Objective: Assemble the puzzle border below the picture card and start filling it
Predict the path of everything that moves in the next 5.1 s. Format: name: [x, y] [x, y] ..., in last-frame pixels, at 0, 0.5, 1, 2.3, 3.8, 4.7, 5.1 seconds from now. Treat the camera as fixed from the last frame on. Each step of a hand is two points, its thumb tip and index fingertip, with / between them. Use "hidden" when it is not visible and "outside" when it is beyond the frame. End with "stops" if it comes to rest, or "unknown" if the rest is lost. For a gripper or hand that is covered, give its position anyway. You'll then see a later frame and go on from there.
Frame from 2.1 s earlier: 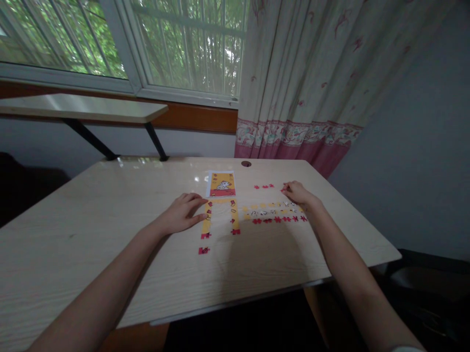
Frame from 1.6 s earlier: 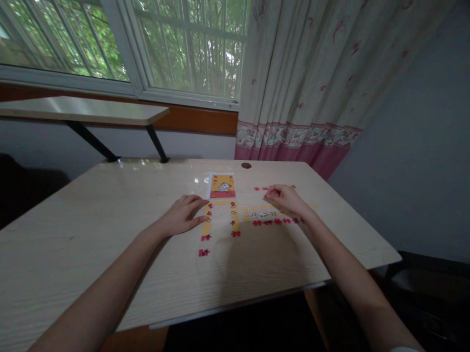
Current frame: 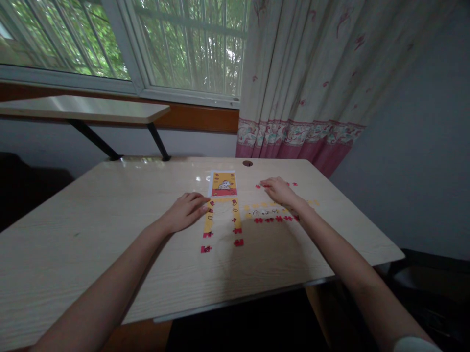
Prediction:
red edge puzzle piece: [258, 186] [260, 189] [242, 200] [210, 230] [207, 238] stops
left hand: [207, 209]/[211, 202] [208, 209]/[212, 202] [218, 211]/[219, 213] [199, 219]/[203, 210] [207, 249]/[207, 232] stops
right hand: [267, 189]/[260, 186] [262, 191]/[258, 191] [242, 199]/[241, 198] [215, 232]/[216, 229] [212, 245]/[214, 239] stops

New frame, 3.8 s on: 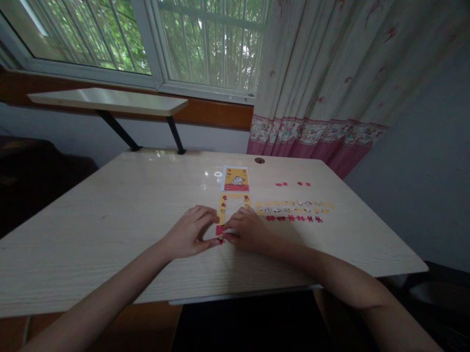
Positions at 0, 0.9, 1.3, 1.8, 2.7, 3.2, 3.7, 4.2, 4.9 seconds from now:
left hand: [219, 241]/[219, 225] [218, 239]/[217, 224] [218, 239]/[216, 225] [216, 236]/[217, 222] [216, 237]/[216, 221] [213, 227]/[219, 219] [216, 233]/[219, 221] [216, 233]/[219, 220] [216, 242]/[224, 241]
right hand: [224, 237]/[225, 232] [226, 235]/[223, 234] [226, 236]/[223, 234] [225, 236]/[222, 234] [226, 236]/[223, 232] [228, 235]/[225, 234] [228, 236]/[224, 235] [230, 241]/[223, 240] [250, 230]/[251, 221]

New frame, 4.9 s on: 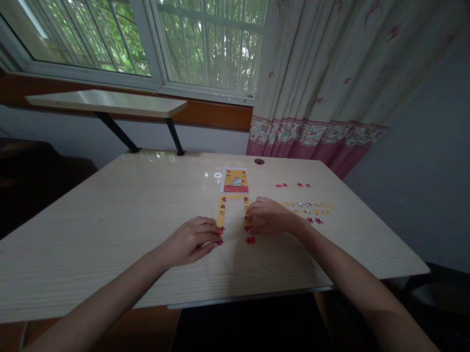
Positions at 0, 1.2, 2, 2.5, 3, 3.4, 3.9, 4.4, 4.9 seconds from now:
red edge puzzle piece: [300, 185] hidden [300, 186] [298, 186] [249, 221] [247, 229] [249, 233] stops
left hand: [215, 244]/[224, 244] [213, 242]/[219, 239] [212, 236]/[218, 235] [239, 266]/[252, 253] [246, 267]/[256, 253] [249, 270]/[256, 256] stops
right hand: [250, 232]/[250, 223] [276, 192]/[274, 194] [300, 189]/[299, 189] [299, 189]/[298, 188] [253, 226]/[249, 223] [250, 233]/[247, 230] [253, 223]/[249, 223] [253, 237]/[252, 235] [254, 234]/[253, 234]

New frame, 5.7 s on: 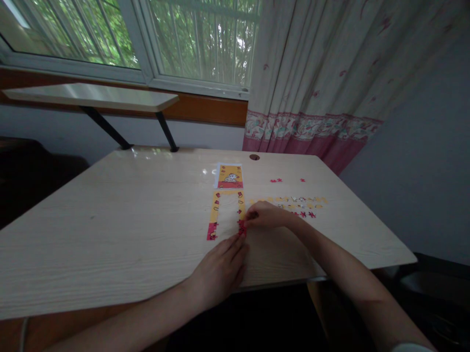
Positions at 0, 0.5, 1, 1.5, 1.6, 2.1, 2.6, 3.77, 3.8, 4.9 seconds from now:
left hand: [244, 264]/[249, 248] [242, 264]/[249, 249] [238, 256]/[246, 245] [216, 214]/[219, 197] [216, 218]/[219, 198] [214, 219]/[219, 198] [214, 221]/[219, 198] [218, 208]/[219, 195] [218, 208]/[219, 195] [214, 225]/[219, 202]
right hand: [245, 226]/[246, 226] [242, 222]/[247, 219] [244, 220]/[246, 220] [239, 214]/[238, 194] [239, 214]/[238, 194] [238, 215]/[238, 196] [239, 214]/[238, 196] [238, 207]/[238, 194] [238, 207]/[238, 194] [242, 230]/[238, 197]

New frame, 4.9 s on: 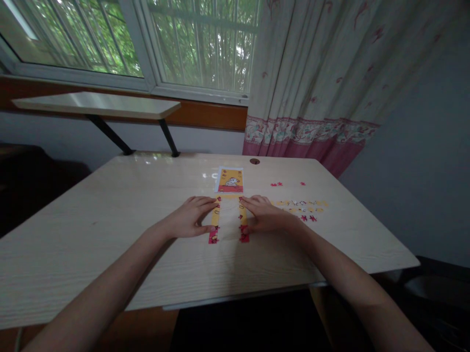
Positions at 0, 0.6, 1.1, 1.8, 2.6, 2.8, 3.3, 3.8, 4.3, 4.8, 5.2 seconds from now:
red edge puzzle piece: [280, 184] [280, 184] [280, 184] [280, 184] [286, 189] [285, 187] [223, 238] stops
left hand: [215, 229]/[220, 206] [217, 202]/[217, 193] [215, 203]/[217, 193] [207, 208]/[212, 200] [210, 234]/[216, 199] [210, 237]/[216, 200] stops
right hand: [243, 234]/[239, 201] [239, 205]/[238, 192] [244, 200]/[243, 189] [289, 185]/[285, 180] [286, 190]/[288, 190] [284, 189]/[284, 189] [226, 237]/[223, 236] [226, 238]/[221, 238] [224, 238]/[222, 240] [222, 238]/[223, 242] [219, 241]/[222, 241]

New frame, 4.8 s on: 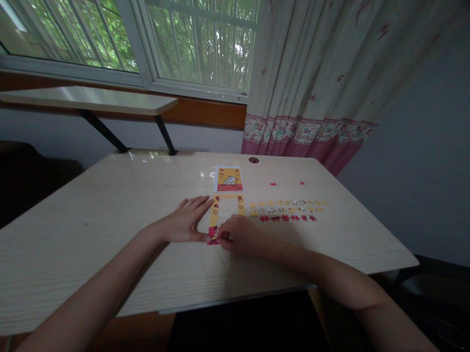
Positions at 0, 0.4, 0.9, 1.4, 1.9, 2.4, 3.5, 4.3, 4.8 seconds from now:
red edge puzzle piece: [302, 183] [302, 183] [300, 183] [299, 183] [278, 181] [263, 193] [263, 193] [263, 193] hidden
red edge puzzle piece: [273, 184] [273, 184] [273, 184] [273, 184] [273, 184] [271, 182] [240, 216] [226, 239] [227, 239]
left hand: [210, 240]/[214, 201] [209, 239]/[213, 201] [208, 238]/[212, 201] [209, 238]/[212, 201] [208, 237]/[212, 200] [210, 237]/[213, 201] [221, 239]/[216, 199] stops
right hand: [219, 239]/[221, 243] [217, 241]/[220, 242] [292, 181]/[286, 177] [299, 187]/[295, 185] [276, 185]/[275, 183] [271, 184]/[268, 185] [243, 216]/[244, 215] [230, 240]/[230, 243] [258, 196]/[256, 197]

